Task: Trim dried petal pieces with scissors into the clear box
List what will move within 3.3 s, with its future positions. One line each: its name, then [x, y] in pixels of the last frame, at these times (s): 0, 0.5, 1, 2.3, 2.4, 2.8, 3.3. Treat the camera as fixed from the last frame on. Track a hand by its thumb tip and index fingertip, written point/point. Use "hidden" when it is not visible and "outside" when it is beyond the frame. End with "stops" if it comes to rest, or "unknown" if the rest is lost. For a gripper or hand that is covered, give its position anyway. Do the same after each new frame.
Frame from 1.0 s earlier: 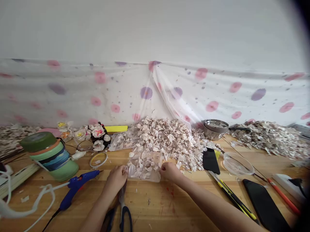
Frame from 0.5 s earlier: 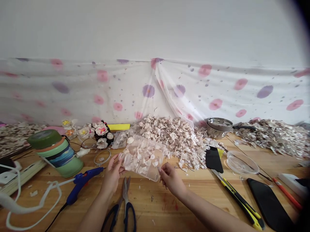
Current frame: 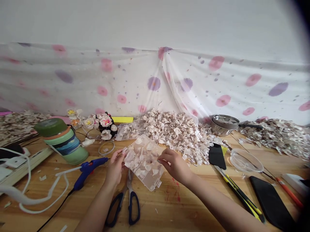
clear plastic lid holding trimmed petals: [145, 162] [145, 165] [152, 173] [147, 167] [144, 163] [140, 155] [143, 156]
left hand: [126, 152]/[124, 151] [129, 152]/[127, 151] [134, 154]/[133, 154] [127, 154]/[126, 154] [125, 155]/[125, 153] [121, 156]/[121, 156] [123, 157]/[123, 156]
right hand: [161, 161]/[157, 162] [155, 158]/[151, 160] [154, 156]/[152, 157] [159, 158]/[156, 157] [158, 155]/[156, 156] [157, 144]/[160, 145] [161, 146]/[162, 143]

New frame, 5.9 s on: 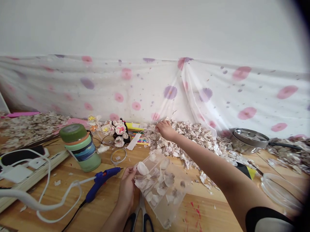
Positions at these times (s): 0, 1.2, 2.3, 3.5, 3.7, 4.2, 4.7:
clear plastic lid holding trimmed petals: [161, 186] [153, 172] [141, 164] [138, 165] stops
clear plastic compartment box: [154, 136] [195, 137] [189, 173] [165, 202] stops
left hand: [138, 167]/[136, 169] [155, 187]/[146, 172] [161, 178]/[158, 177] [155, 178]/[160, 170] [156, 177]/[160, 167] [155, 179]/[159, 173] [156, 175]/[160, 167]
right hand: [156, 131]/[157, 129] [212, 143]/[209, 144] [211, 188]/[209, 192] [120, 157]/[122, 155] [117, 159]/[118, 155] [121, 157]/[121, 153] [117, 156]/[117, 152]

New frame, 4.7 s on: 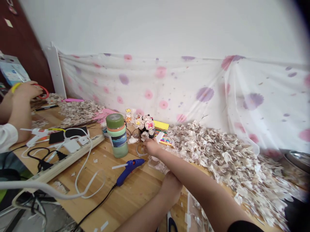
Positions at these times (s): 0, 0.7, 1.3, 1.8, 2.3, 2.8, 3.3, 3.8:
clear plastic lid holding trimmed petals: [161, 164] [161, 163] [158, 158] [164, 159] [161, 155] stops
clear plastic compartment box: [200, 216] [200, 216] [200, 216] [200, 216] [200, 216] [200, 216] outside outside
blue hot glue gun: [130, 168] [130, 168] [130, 168] [130, 168] [130, 168] [130, 168] [122, 165] [113, 169]
left hand: [181, 180]/[185, 172] [180, 181]/[185, 171] [169, 177]/[172, 173] [174, 182]/[178, 178] [169, 177]/[173, 175] [139, 183]/[132, 187] [113, 179]/[112, 179] [122, 207]/[113, 190]
right hand: [142, 150]/[142, 146] [144, 149]/[145, 145] [156, 141]/[157, 139] [166, 146]/[167, 145] [176, 148]/[176, 147] [222, 191]/[216, 190] outside outside

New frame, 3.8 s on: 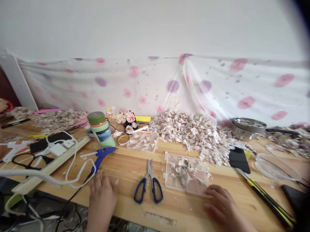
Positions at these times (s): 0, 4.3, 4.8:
right hand: [207, 201]/[204, 194] [234, 144]/[234, 144] [230, 142]/[231, 142]

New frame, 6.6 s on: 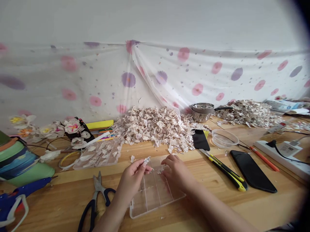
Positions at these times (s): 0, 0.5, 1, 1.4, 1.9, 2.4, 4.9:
small dried white petal piece: [147, 160] [143, 162] [141, 168] [144, 168] [156, 169] [155, 169] [154, 169]
left hand: [147, 162]/[146, 160] [140, 163]/[142, 163] [140, 166]/[140, 168] [143, 166]/[146, 165] [155, 173]/[154, 168] [155, 169]/[158, 173] [153, 167]/[155, 175]
right hand: [165, 171]/[161, 166] [163, 173]/[160, 171] [163, 174]/[160, 174] [160, 169]/[157, 170] [158, 166]/[159, 172] [159, 166]/[157, 169] unknown

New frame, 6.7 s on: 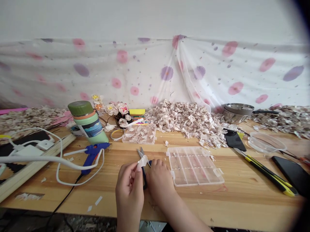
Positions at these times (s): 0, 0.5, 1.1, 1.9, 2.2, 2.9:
dark blue-handled scissors: [145, 164] [151, 165] [191, 176] [192, 173] stops
small dried white petal piece: [142, 162] [144, 162] [182, 147] [188, 151] stops
left hand: [141, 165]/[141, 165] [141, 167]/[142, 165] [180, 155]/[180, 152] [188, 158]/[188, 155] stops
right hand: [151, 171]/[152, 167] [154, 172]/[159, 175] [198, 207]/[180, 185] [193, 183]/[186, 185] [194, 183]/[184, 185] [193, 183]/[191, 190]

